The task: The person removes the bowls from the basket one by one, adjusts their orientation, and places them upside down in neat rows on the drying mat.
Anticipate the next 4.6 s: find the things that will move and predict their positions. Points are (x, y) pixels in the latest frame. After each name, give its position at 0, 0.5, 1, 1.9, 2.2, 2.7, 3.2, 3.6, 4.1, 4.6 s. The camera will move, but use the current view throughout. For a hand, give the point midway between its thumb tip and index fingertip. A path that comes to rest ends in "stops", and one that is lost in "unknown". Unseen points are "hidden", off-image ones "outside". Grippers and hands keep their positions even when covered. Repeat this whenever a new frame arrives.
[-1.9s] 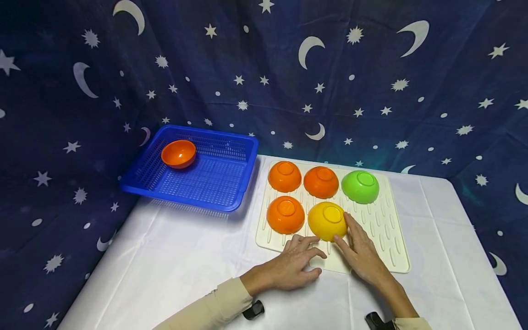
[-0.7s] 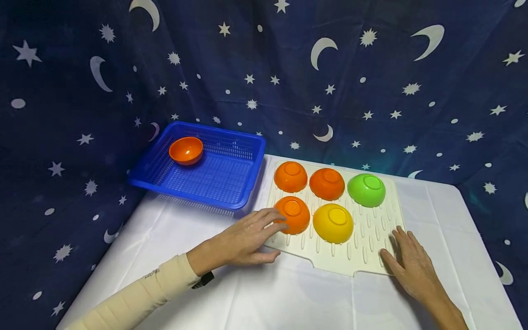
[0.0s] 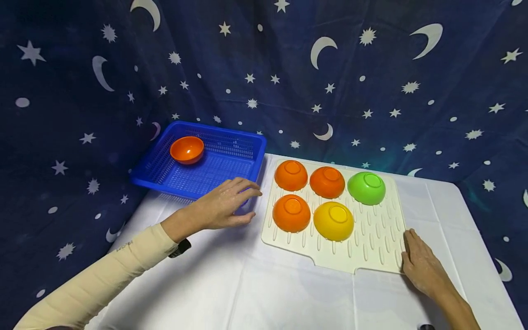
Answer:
orange plastic bowl: (187, 149) (187, 149) (187, 149) (187, 149) (190, 151) (191, 150) (192, 156) (194, 156) (198, 157) (206, 158)
left hand: (259, 206) (238, 194) (199, 160) (192, 140) (187, 144) (187, 147) (190, 154) (192, 157) (197, 158) (204, 159)

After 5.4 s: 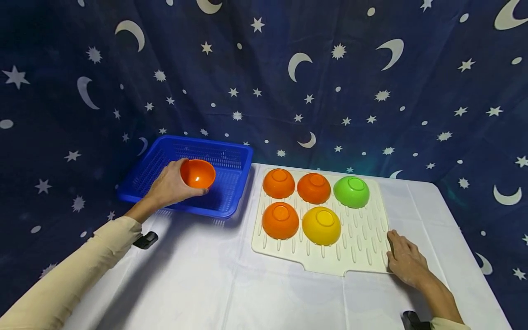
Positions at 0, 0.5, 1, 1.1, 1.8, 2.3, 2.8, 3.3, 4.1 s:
orange plastic bowl: (198, 175) (213, 182) (229, 184) (234, 183) (260, 194) (280, 213) (295, 233) (301, 234) (338, 221)
left hand: (198, 175) (213, 181) (230, 183) (236, 183) (261, 193) (280, 212) (296, 235) (303, 239) (335, 234)
right hand: (392, 243) (392, 244) (393, 242) (397, 237) (342, 233) (307, 234) (306, 230) (315, 231) (354, 228)

